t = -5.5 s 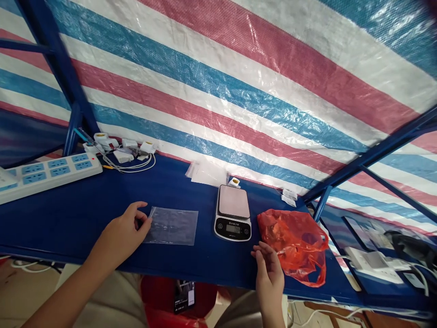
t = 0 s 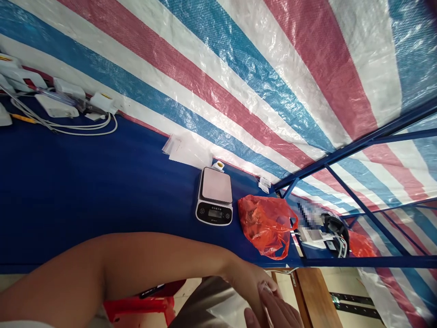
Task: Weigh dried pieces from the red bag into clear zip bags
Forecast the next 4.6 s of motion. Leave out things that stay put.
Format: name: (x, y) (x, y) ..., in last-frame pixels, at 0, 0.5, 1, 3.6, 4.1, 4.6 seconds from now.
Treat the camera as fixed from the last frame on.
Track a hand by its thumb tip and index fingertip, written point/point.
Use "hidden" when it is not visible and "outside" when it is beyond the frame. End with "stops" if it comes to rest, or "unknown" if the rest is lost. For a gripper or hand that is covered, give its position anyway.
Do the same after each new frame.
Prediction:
clear zip bag: (232, 310) (232, 309) (237, 308) (239, 305) stops
round pale dried piece: hidden hidden hidden (279, 273) (271, 277) (230, 301)
left hand: outside/(278, 313) outside/(279, 314) outside/(280, 314) (267, 323)/(270, 294) (265, 323)/(276, 295) (265, 315)/(273, 288)

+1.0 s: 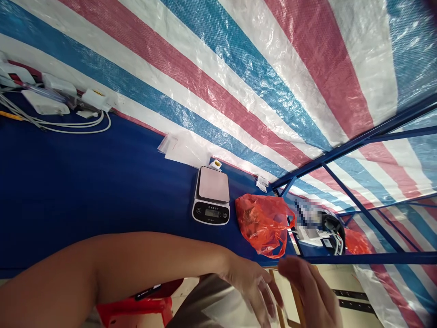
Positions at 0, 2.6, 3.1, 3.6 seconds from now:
round pale dried piece: hidden (275, 272) (268, 277) (226, 301)
left hand: outside/(277, 313) (263, 323)/(267, 293) (262, 323)/(272, 294) (262, 315)/(270, 287)
right hand: (287, 255)/(281, 250) (264, 267)/(263, 260) (261, 277)/(257, 268) (268, 277)/(260, 273)

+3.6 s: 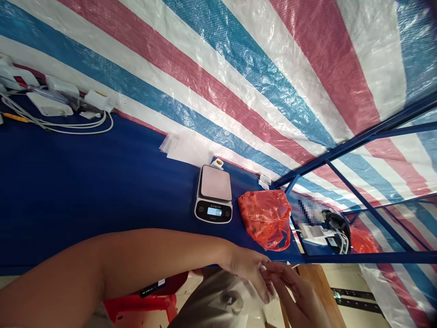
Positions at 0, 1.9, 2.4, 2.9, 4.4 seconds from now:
clear zip bag: (238, 301) (235, 292) (235, 293) (241, 278) (219, 188)
round pale dried piece: (230, 299) (227, 292) (227, 292) (234, 287) (221, 179)
left hand: (266, 313)/(274, 285) (249, 309)/(274, 288) (251, 307)/(273, 284) (265, 281)/(266, 261) (171, 193)/(164, 184)

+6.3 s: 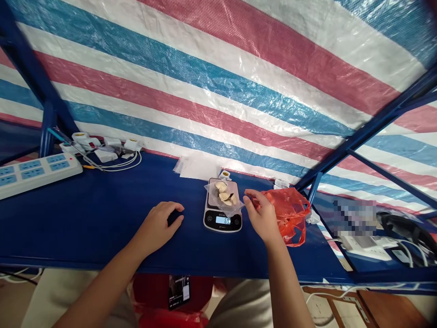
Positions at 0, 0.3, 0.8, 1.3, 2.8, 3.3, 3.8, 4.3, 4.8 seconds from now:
thin pale dried slice: hidden hidden hidden hidden hidden hidden hidden (284, 227) (236, 198)
right hand: (246, 198)/(244, 192) (252, 200)/(250, 197) (247, 199)/(246, 194) (230, 203)/(229, 197) unknown

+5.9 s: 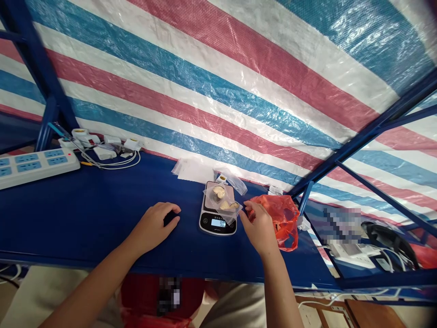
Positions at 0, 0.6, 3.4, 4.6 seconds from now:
right hand: (243, 210)/(243, 204) (237, 206)/(238, 199) (285, 208)/(284, 212) (228, 201)/(229, 198)

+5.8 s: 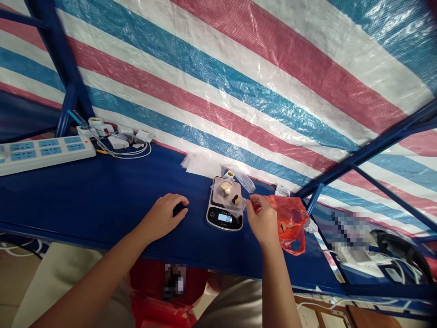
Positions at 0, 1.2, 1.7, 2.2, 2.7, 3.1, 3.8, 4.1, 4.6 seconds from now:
clear zip bag: (228, 197) (228, 197) (244, 206) (258, 215) (244, 235) (246, 241) (230, 252) (240, 238) (233, 196)
round pale dried piece: (226, 188) (226, 188) hidden hidden hidden hidden (225, 254) (235, 250) (227, 193)
small dried piece with dark edge: (236, 199) (269, 211) (267, 226) (269, 229) (283, 234) (259, 234) (243, 238) (236, 240) (238, 196)
left hand: (188, 209)/(188, 207) (212, 216)/(218, 202) (249, 216)/(261, 199) (275, 223)/(277, 195) (264, 255)/(263, 218) (262, 269)/(267, 232) (252, 252)/(263, 219) (240, 252)/(247, 240) (222, 175)/(215, 171)
right hand: (249, 200)/(248, 198) (271, 210)/(272, 210) (267, 226)/(269, 227) (270, 228)/(272, 229) (281, 235)/(288, 233) (256, 241)/(261, 228) (254, 250)/(240, 241) (260, 222)/(256, 224) (249, 195)/(249, 203)

